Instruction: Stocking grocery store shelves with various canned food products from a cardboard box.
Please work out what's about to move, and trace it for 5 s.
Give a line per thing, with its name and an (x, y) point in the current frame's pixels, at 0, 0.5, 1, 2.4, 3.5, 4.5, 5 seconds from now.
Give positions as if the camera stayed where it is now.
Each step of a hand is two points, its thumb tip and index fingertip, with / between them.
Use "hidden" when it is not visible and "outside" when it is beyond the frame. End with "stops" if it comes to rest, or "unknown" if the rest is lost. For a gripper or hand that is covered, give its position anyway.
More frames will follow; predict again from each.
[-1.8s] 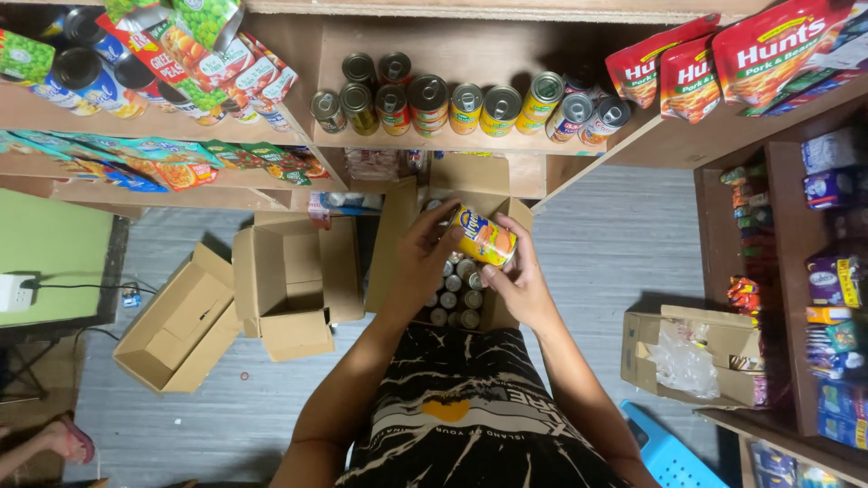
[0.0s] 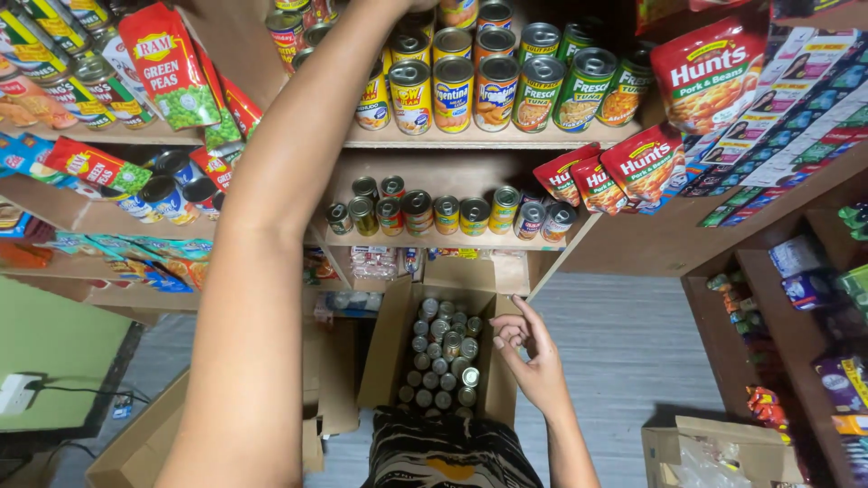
white Century tuna can: hidden hidden hidden hidden hidden (404, 263) (419, 275)
right hand: (498, 342)/(515, 297) (500, 336)/(512, 293) (471, 339)/(470, 304) (436, 330)/(443, 311) (425, 318)/(438, 305) (421, 266)/(431, 232) (436, 277)/(448, 247)

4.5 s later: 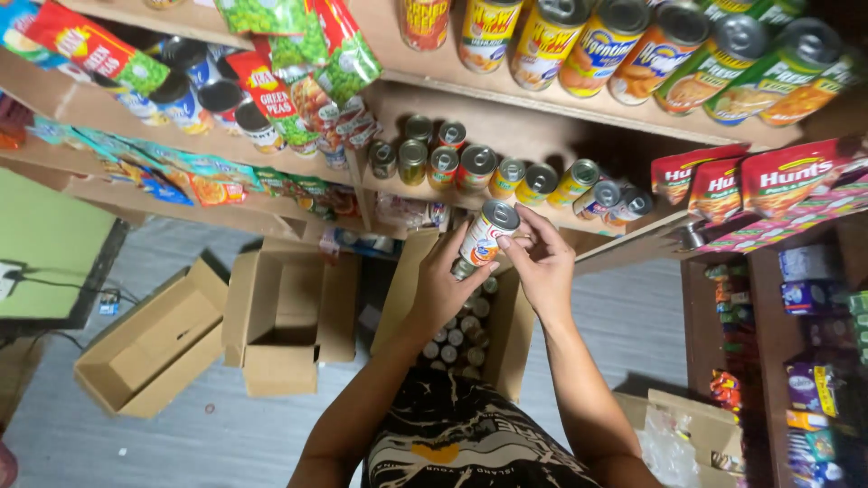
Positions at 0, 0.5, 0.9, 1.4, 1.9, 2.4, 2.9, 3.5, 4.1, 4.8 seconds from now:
white Century tuna can: (486, 236) (499, 251) (508, 264) (505, 272) (445, 267) (422, 274) (445, 286) (509, 268) (616, 143) hidden
left hand: (494, 265)/(468, 218) (506, 283)/(482, 231) (507, 301)/(491, 253) (496, 298)/(481, 250) (452, 277)/(427, 244) (433, 280)/(415, 246) (460, 299)/(446, 263) (513, 273)/(508, 234) (623, 139)/(620, 121) (651, 133)/(652, 106)
right hand: (502, 241)/(517, 207) (515, 255)/(532, 226) (494, 284)/(512, 252) (494, 293)/(511, 257) (453, 295)/(457, 250) (436, 301)/(437, 260) (452, 316)/(460, 276) (501, 292)/(524, 259) (561, 277)/(574, 258) (583, 279)/(593, 265)

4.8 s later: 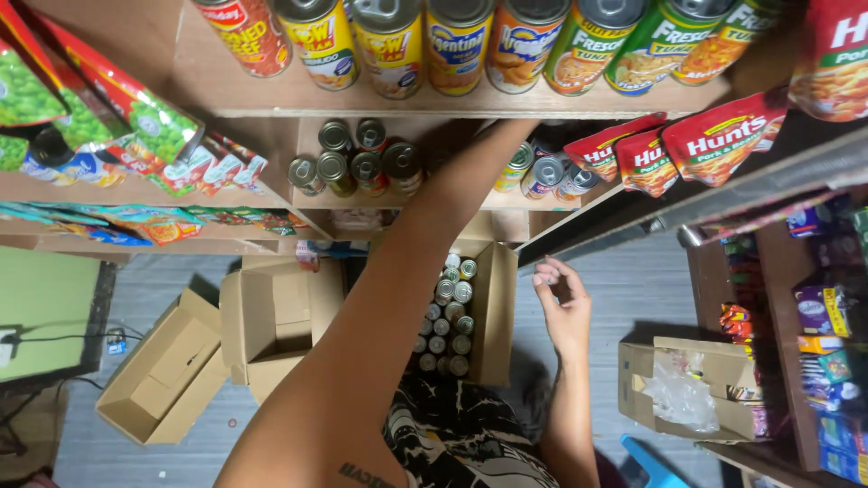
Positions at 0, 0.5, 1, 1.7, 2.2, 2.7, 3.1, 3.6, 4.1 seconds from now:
left hand: (585, 101)/(583, 67) (565, 154)/(566, 120) (555, 147)/(557, 106) (488, 189)/(502, 129) (458, 326)/(456, 307) (443, 300)/(434, 282) (445, 271)/(426, 251) (442, 268)/(424, 254) (454, 310)/(453, 295)
right hand: (537, 280)/(546, 261) (530, 271)/(537, 254) (521, 288)/(527, 269) (497, 308)/(501, 289) (490, 334)/(492, 321) (494, 348)/(495, 334) (490, 353)/(492, 341) (490, 356)/(492, 343) (479, 339)/(496, 305)

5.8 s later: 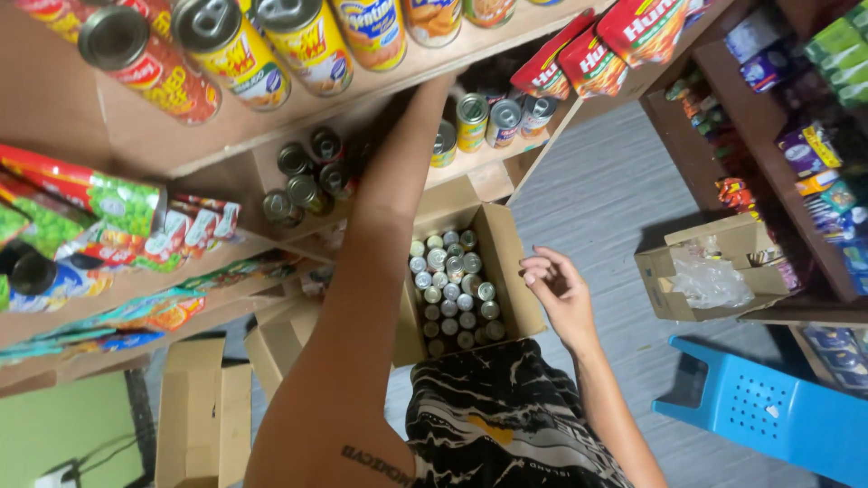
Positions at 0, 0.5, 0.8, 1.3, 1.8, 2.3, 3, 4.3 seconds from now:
yellow Argentina meat loaf can: hidden hidden hidden hidden hidden hidden (426, 261) (432, 282)
right hand: (529, 277)/(535, 249) (522, 269)/(526, 244) (518, 274)/(521, 251) (499, 284)/(497, 267) (491, 313)/(490, 289) (499, 331)/(488, 293) (498, 336)/(492, 298) (448, 314)/(447, 274)

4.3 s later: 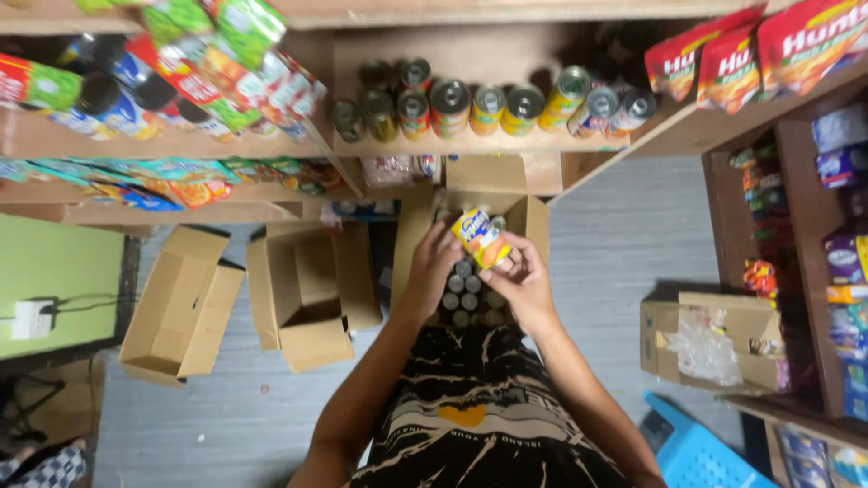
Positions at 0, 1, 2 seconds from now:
yellow Argentina meat loaf can: (480, 239) (451, 251) (489, 237)
left hand: (457, 242)/(459, 220) (427, 229)/(445, 215) (474, 218)/(479, 179)
right hand: (485, 275)/(498, 236) (455, 294)/(472, 252) (496, 276)/(519, 240)

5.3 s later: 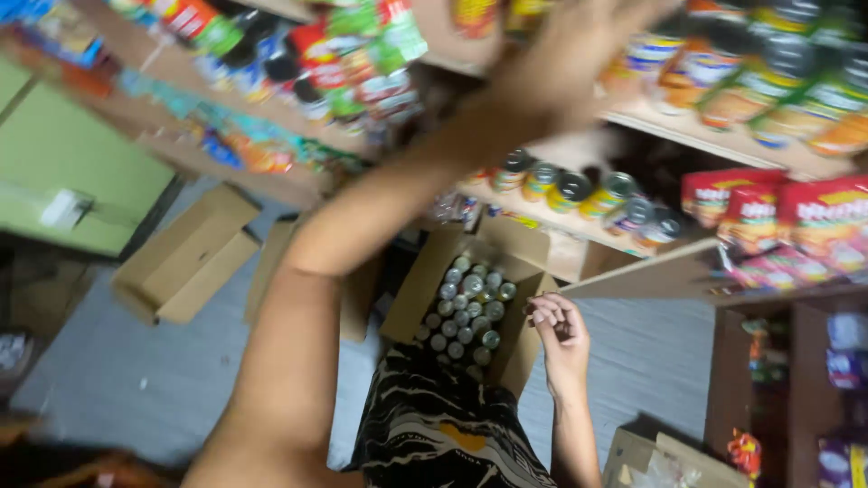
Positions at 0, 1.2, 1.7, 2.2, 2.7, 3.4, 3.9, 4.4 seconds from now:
small red can: hidden hidden hidden (479, 261) (473, 237) (547, 114) (518, 121) (514, 119)
right hand: (537, 314)/(543, 296) (474, 295)/(487, 274) (462, 266)/(475, 238) (472, 262)/(481, 245) (478, 243)/(479, 223) (533, 129)/(557, 101) (516, 137)/(518, 110) (511, 124)/(510, 105)

